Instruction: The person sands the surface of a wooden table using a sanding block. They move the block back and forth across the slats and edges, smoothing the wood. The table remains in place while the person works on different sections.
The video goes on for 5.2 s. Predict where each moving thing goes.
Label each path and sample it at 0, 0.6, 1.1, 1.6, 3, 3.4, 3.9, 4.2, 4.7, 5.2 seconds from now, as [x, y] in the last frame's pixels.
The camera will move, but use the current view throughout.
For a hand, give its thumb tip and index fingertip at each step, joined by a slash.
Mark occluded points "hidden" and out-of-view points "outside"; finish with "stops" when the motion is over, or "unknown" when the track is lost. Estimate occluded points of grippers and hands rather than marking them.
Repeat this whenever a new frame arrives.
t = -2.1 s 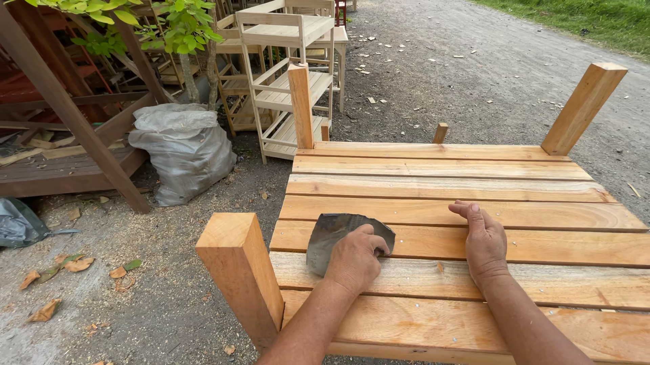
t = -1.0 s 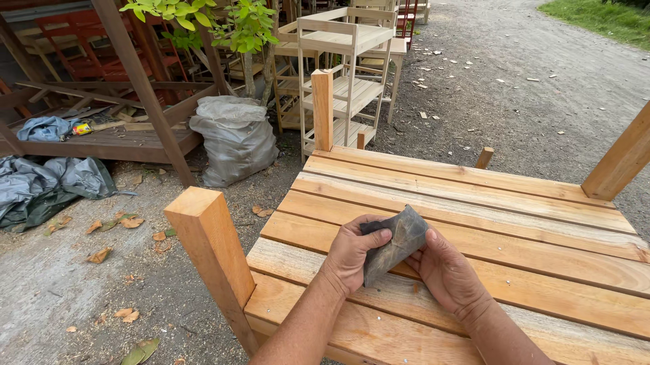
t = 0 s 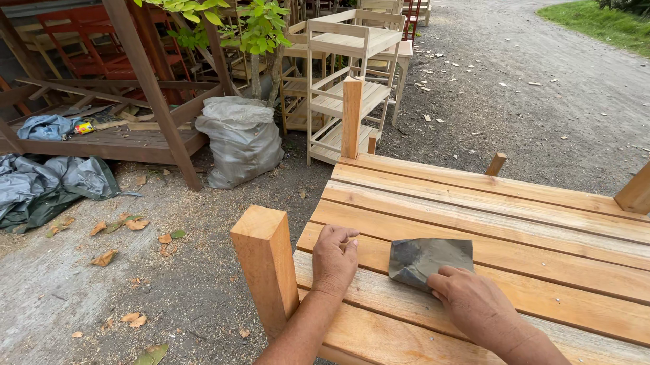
dark gray sandpaper sheet: [429, 263] [396, 247] [395, 246] [370, 237] [327, 219] [341, 224] [411, 249] [397, 248] [498, 279] [532, 290]
left hand: [356, 241]/[358, 233] [337, 229]/[339, 222] [336, 235]/[336, 222] [330, 236]/[331, 216] [356, 261]/[364, 239] [350, 254]/[357, 235] [347, 254]/[352, 235] [359, 258]/[365, 240] [383, 265]/[387, 251] [389, 256]/[389, 254]
right hand: [434, 293]/[431, 287] [384, 272]/[376, 267] [378, 276]/[376, 272] [332, 255]/[331, 254] [313, 262]/[309, 258] [312, 264]/[306, 261] [386, 275]/[376, 270] [366, 268]/[361, 269] [464, 301]/[449, 294] [498, 312]/[482, 303]

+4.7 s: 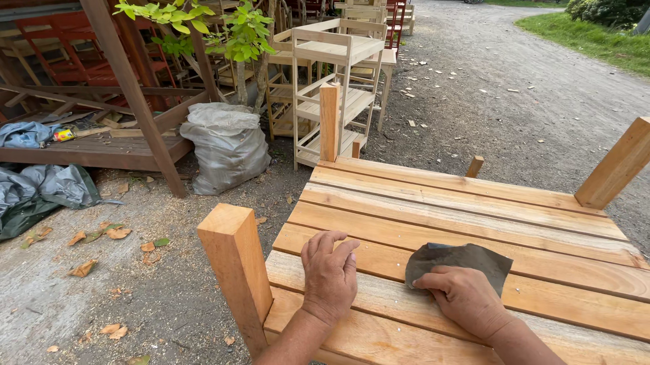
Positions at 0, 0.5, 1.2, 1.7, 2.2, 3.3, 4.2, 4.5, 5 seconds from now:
dark gray sandpaper sheet: [458, 268] [489, 277] [532, 286] [514, 283] [549, 291] [475, 241] [423, 228] [338, 209] [413, 225]
left hand: [351, 257]/[356, 244] [359, 250]/[360, 248] [361, 249]/[359, 252] [365, 251]/[362, 255] [368, 251]/[366, 254] [365, 244]/[365, 239] [354, 235]/[352, 219] [312, 222]/[308, 200] [324, 226]/[322, 205]
right hand: [428, 289]/[415, 284] [459, 298]/[445, 291] [493, 303]/[480, 295] [484, 304]/[476, 298] [513, 311]/[507, 303] [450, 256]/[446, 251] [401, 244]/[394, 242] [311, 229]/[313, 225] [392, 241]/[386, 243]

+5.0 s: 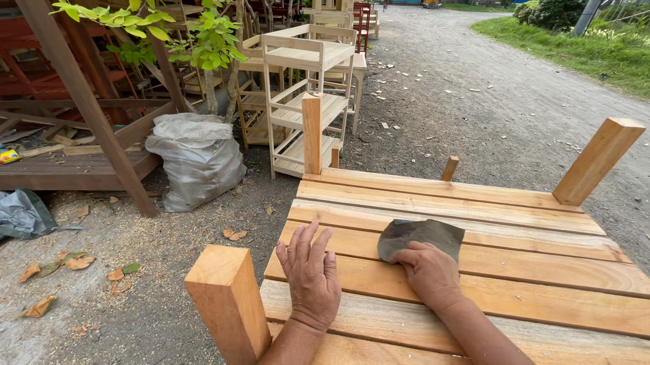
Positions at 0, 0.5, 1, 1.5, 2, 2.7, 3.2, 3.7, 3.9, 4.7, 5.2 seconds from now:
dark gray sandpaper sheet: [420, 241] [633, 270] [617, 269] [593, 285] [508, 303] [519, 339] [466, 352] [400, 356] outside [412, 350] [393, 335]
left hand: [331, 252]/[328, 229] [384, 270]/[381, 248] [388, 275]/[378, 257] [391, 281]/[388, 280] [363, 291]/[362, 272] [335, 300]/[337, 278] [330, 306]/[334, 283] [315, 308]/[329, 280] [308, 307]/[324, 279] [314, 280]/[319, 277] [318, 268]/[323, 262]
right hand: [401, 260]/[394, 261] [606, 287]/[603, 282] [588, 280]/[584, 260] [580, 296]/[582, 276] [498, 329]/[489, 303] [492, 351]/[495, 321] outside/[443, 354] outside/[382, 359] [492, 362]/[501, 335] outside/[387, 341] outside/[350, 337]

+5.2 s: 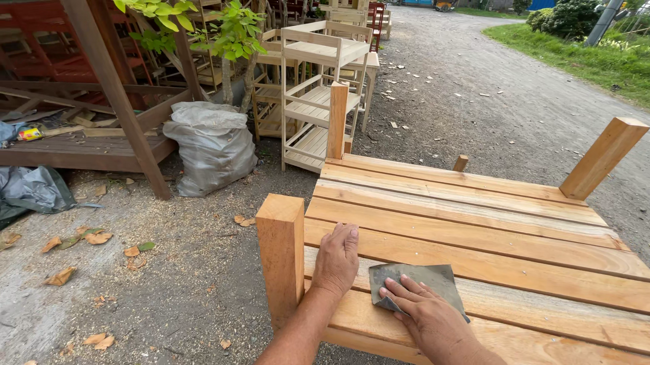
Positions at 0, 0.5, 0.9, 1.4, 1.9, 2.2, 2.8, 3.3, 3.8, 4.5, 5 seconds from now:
dark gray sandpaper sheet: [416, 286] [420, 272] [398, 252] [371, 241] [345, 228] [347, 242] [351, 248] [347, 248] [352, 249] [425, 268] [392, 262]
left hand: [354, 228]/[355, 226] [349, 222]/[353, 217] [360, 231]/[357, 217] [398, 265]/[390, 235] [399, 270]/[383, 233] [394, 271]/[381, 235] [390, 275]/[381, 238] [380, 275]/[372, 237] [376, 275]/[368, 238] [358, 262]/[350, 231] [350, 259]/[343, 230]
right hand: [396, 313]/[379, 288] [411, 299]/[385, 276] [384, 278]/[367, 259] [361, 277]/[345, 260] [364, 263]/[343, 239] [338, 273]/[322, 255] [337, 273]/[332, 263] [333, 277]/[323, 264] [333, 276]/[327, 266] [420, 298]/[399, 288] [385, 290]/[366, 282]

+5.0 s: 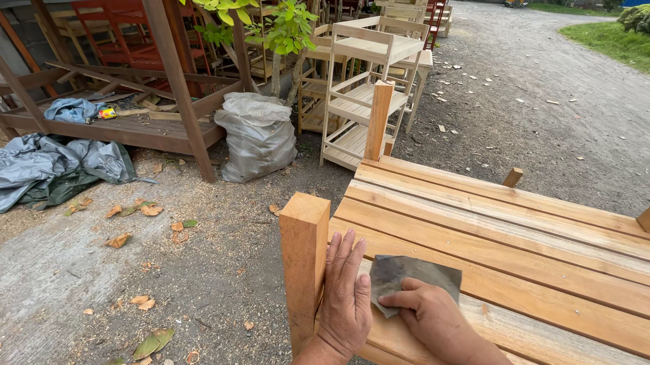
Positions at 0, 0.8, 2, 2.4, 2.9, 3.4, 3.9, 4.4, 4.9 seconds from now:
dark gray sandpaper sheet: [413, 282] [431, 290] [358, 258] [385, 264] [431, 273] [451, 297] [510, 338] [496, 314] [452, 299]
left hand: [364, 274]/[360, 241] [369, 278]/[364, 243] [392, 305]/[395, 265] [384, 295]/[388, 258] [382, 297]/[383, 260] [374, 292]/[373, 267] [369, 290]/[372, 262] [452, 331]/[473, 311] [457, 329]/[460, 322]
right hand: [402, 311]/[382, 299] [416, 317]/[395, 304] [341, 284]/[334, 267] [370, 262]/[352, 265] [407, 282]/[404, 276] [421, 301]/[419, 296] [473, 332]/[477, 327] [466, 343]/[471, 333] outside

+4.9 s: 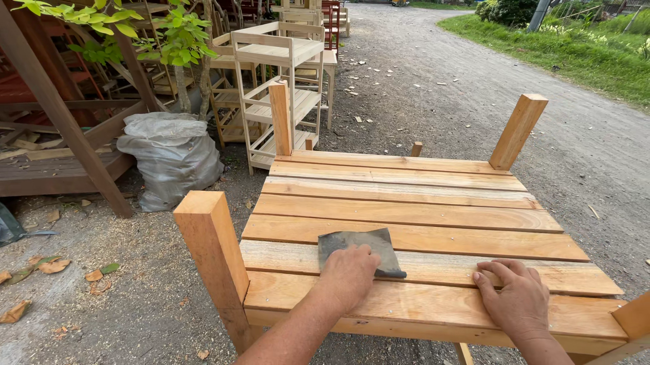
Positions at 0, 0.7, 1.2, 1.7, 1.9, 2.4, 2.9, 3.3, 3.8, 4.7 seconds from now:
dark gray sandpaper sheet: [359, 251] [356, 256] [340, 253] [313, 251] [328, 246] [323, 243] [325, 242] [325, 242] [327, 247] [315, 252]
left hand: [366, 275]/[368, 269] [380, 280]/[393, 283] [364, 280]/[376, 285] [337, 278]/[347, 282] [351, 260]/[364, 262] [348, 257]/[360, 254] [348, 256]/[359, 254] [348, 256]/[359, 254] [348, 269]/[357, 273] [349, 280]/[349, 275]
right hand: [477, 274]/[481, 268] [461, 267]/[460, 267] [454, 267]/[455, 266] [435, 269]/[433, 269] [389, 277]/[385, 276] [384, 278]/[370, 280] [388, 273]/[384, 279] [388, 277]/[378, 278] [410, 264]/[401, 264] [418, 263]/[407, 260]

